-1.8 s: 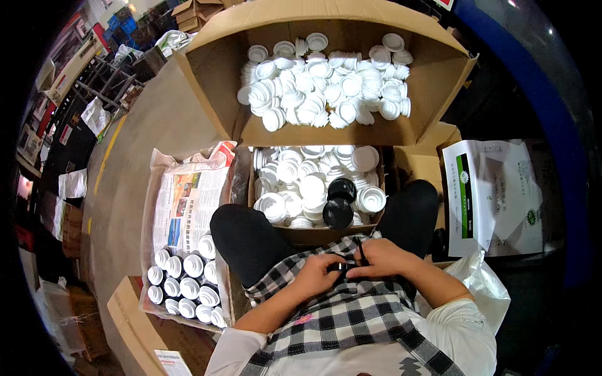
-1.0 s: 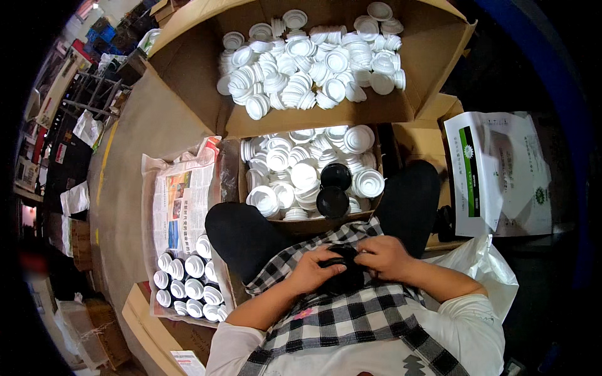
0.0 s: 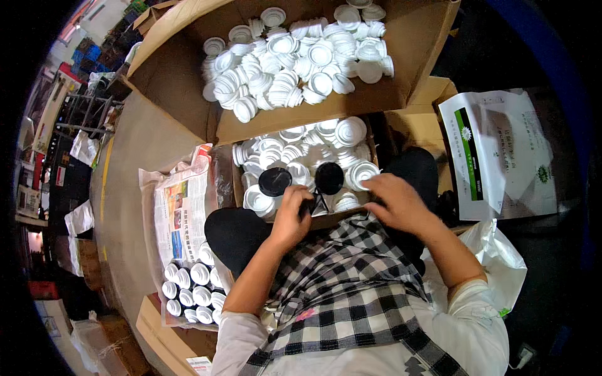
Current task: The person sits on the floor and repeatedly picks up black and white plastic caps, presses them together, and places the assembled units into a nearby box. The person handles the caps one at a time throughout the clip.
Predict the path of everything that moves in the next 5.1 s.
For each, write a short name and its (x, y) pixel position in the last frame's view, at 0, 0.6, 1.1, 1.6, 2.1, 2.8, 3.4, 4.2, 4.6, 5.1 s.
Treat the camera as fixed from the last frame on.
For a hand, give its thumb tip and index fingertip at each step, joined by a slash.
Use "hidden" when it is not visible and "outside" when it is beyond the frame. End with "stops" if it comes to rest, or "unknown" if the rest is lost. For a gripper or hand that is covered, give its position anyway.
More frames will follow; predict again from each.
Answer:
joined pair of black caps: (320, 191) (321, 273) (356, 258) (369, 249) (291, 176) hidden hidden hidden hidden hidden
bunch of black caps on stems: (448, 207) (448, 207) (448, 207) (448, 207) (448, 207) (435, 211) (426, 216) (425, 214) (446, 148) (354, 236)
left hand: (306, 211)/(311, 197) (310, 270)/(297, 277) (350, 266)/(351, 243) (364, 257)/(356, 244) (283, 185)/(278, 180) (278, 219)/(281, 209) (272, 246)/(268, 239) (269, 249)/(269, 242) (328, 219)/(329, 217) (346, 241)/(335, 239)
right hand: (372, 208)/(367, 184) (340, 282)/(349, 275) (363, 244)/(354, 243) (396, 228)/(394, 218) (497, 268)/(498, 261) (435, 200)/(442, 214) (428, 205)/(441, 213) (425, 213)/(422, 213) (451, 163)/(450, 147) (383, 249)/(371, 232)

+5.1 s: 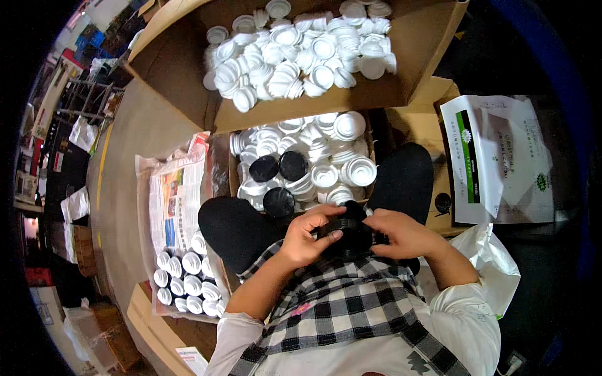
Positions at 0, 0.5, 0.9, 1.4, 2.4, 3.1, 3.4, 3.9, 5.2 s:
bunch of black caps on stems: (348, 231) (332, 236) (326, 235) (264, 192) (290, 191) stops
left hand: (339, 236)/(328, 233) (320, 231)/(326, 220) (316, 239)/(317, 208) (253, 203)/(240, 176) (323, 258)/(337, 245) (364, 256)/(391, 232) (381, 279)/(379, 265) (301, 186)/(292, 177) (391, 236)/(398, 228)
right hand: (376, 245)/(364, 228) (357, 245)/(344, 227) (351, 253)/(357, 244) (398, 181)/(393, 176) (458, 252)/(440, 257) (393, 264)/(387, 254) (435, 265)/(429, 273) (506, 261)/(510, 272) (387, 182)/(393, 178)

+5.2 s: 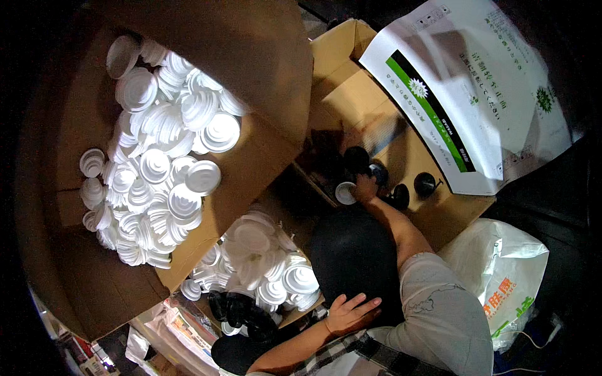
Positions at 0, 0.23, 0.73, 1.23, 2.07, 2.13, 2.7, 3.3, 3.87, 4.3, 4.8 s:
bunch of black caps on stems: (362, 164) (360, 159) (393, 138) (250, 312) outside outside outside outside (239, 362) (237, 315) hidden
white plastic cap: (346, 193) (363, 185) (405, 193) (286, 301) (287, 310) stops
joined pair of black caps: hidden hidden hidden hidden (234, 346) (234, 346) (234, 346) (234, 346) (234, 346) (244, 322) (249, 358)
left hand: (373, 310)/(377, 303) (369, 310)/(378, 303) (361, 307)/(365, 302) (252, 318)/(246, 307) outside outside outside outside (229, 362)/(217, 357) (238, 311)/(211, 310) (253, 344)/(233, 344)
right hand: (353, 190)/(357, 178) (373, 182)/(374, 170) (421, 188)/(419, 164) (287, 301)/(260, 297) outside/(338, 371) outside outside outside/(335, 372) (267, 328)/(256, 307) (251, 301)/(251, 282) (268, 315)/(254, 304)

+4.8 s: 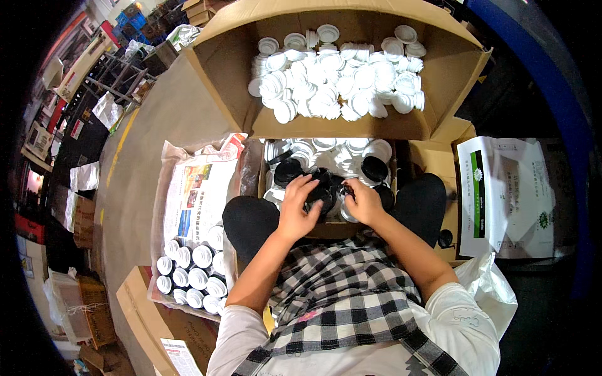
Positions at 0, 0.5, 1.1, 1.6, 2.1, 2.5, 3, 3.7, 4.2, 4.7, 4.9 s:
joined pair of black caps: (337, 191) (355, 278) (328, 184) (316, 177) hidden hidden hidden hidden hidden hidden hidden
joined pair of black caps: (378, 182) (378, 182) (378, 182) (375, 180) (355, 249) (371, 250) (317, 181) (317, 172) hidden hidden hidden
bunch of black caps on stems: hidden hidden hidden hidden hidden hidden hidden (443, 226) (418, 239) (430, 236) (430, 227)
left hand: (321, 202)/(317, 182) (339, 284)/(333, 272) (329, 212)/(333, 187) (321, 177)/(319, 161) (350, 263)/(355, 245) (353, 274)/(365, 229) (311, 205)/(298, 204) (316, 194)/(316, 185) (315, 244)/(315, 240) (319, 237)/(317, 236) (324, 240)/(323, 237)
right hand: (348, 195)/(347, 181) (388, 278)/(379, 270) (483, 250)/(491, 238) (377, 183)/(383, 172) (365, 271)/(365, 261) (399, 196)/(384, 213) (511, 191)/(503, 213) (458, 194)/(458, 196) (416, 247)/(426, 235) (432, 237)/(440, 241) (429, 230)/(436, 232)

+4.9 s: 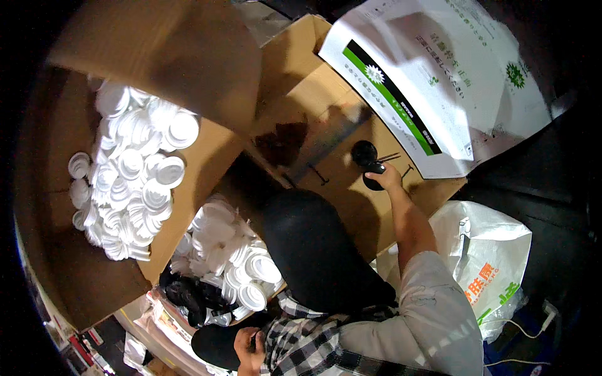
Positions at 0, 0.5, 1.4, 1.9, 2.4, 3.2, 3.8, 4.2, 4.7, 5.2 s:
bunch of black caps on stems: (369, 164) (254, 222) (272, 338) (291, 351) (281, 350) (218, 272) hidden hidden hidden hidden
black plastic cap: hidden hidden hidden hidden hidden hidden (212, 301) (232, 330) (213, 303) (175, 303)
white plastic cap: hidden hidden hidden hidden hidden hidden hidden hidden (180, 165) (155, 284)
thin black plastic stem: hidden hidden (298, 353) (306, 362) (427, 304) hidden hidden hidden hidden hidden
left hand: (259, 334)/(257, 333) (225, 312)/(248, 284) (245, 343)/(249, 333) (288, 361)/(267, 344) (276, 367)/(246, 342) (205, 283)/(209, 265) (203, 300)/(195, 301) (222, 321)/(221, 316) (197, 303)/(199, 290) (167, 310)/(165, 295)
right hand: (368, 175)/(379, 166) (283, 281)/(277, 247) (281, 363)/(289, 353) (280, 354)/(277, 351) (387, 312)/(394, 307) (381, 277)/(388, 238) (193, 75)/(207, 70) (183, 77)/(210, 69) (184, 171)/(191, 154) (142, 280)/(139, 261)

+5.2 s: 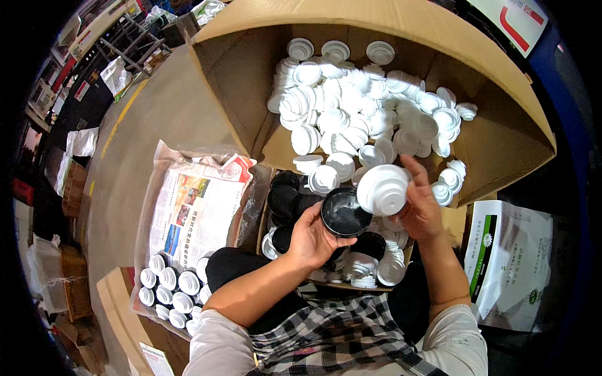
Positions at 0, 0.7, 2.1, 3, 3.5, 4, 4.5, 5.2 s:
black plastic cap: (345, 212) (343, 199) (347, 198) (172, 217) (154, 240) (150, 239) (151, 246) (151, 246)
white plastic cap: (384, 190) (384, 187) (357, 204) (177, 215) (153, 237) (149, 236) (149, 244) (149, 244)
black plastic cap: hidden hidden hidden hidden hidden (321, 204) (315, 204) (334, 203)
left hand: (317, 203)/(344, 197) (309, 194)/(338, 191) (354, 221)/(340, 196) (186, 217)/(173, 213) (148, 236)/(145, 238) (158, 239)/(154, 233) (315, 220)/(305, 201) (319, 209)/(330, 194)
right hand: (409, 182)/(393, 166) (405, 187)/(376, 175) (352, 245)/(366, 193) (422, 166)/(405, 157) (437, 204)/(436, 198) (418, 205)/(415, 205) (371, 190)/(375, 185) (383, 208)/(377, 177)

